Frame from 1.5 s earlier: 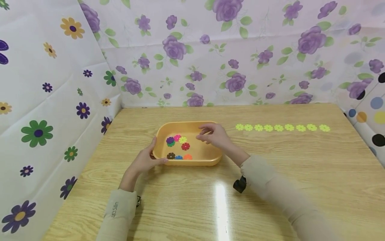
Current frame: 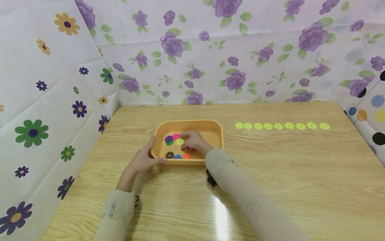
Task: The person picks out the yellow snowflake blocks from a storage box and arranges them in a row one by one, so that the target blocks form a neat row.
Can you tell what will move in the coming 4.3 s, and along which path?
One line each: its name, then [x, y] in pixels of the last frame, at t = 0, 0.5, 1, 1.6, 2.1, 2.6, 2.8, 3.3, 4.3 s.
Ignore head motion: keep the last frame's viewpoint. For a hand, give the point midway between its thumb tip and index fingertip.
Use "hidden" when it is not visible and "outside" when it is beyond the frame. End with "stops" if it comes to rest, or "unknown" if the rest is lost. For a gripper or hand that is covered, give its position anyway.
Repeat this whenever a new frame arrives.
right hand: [178, 141] [177, 144] [176, 145] [177, 147] [179, 146] [178, 143] [178, 143] [187, 140] unknown

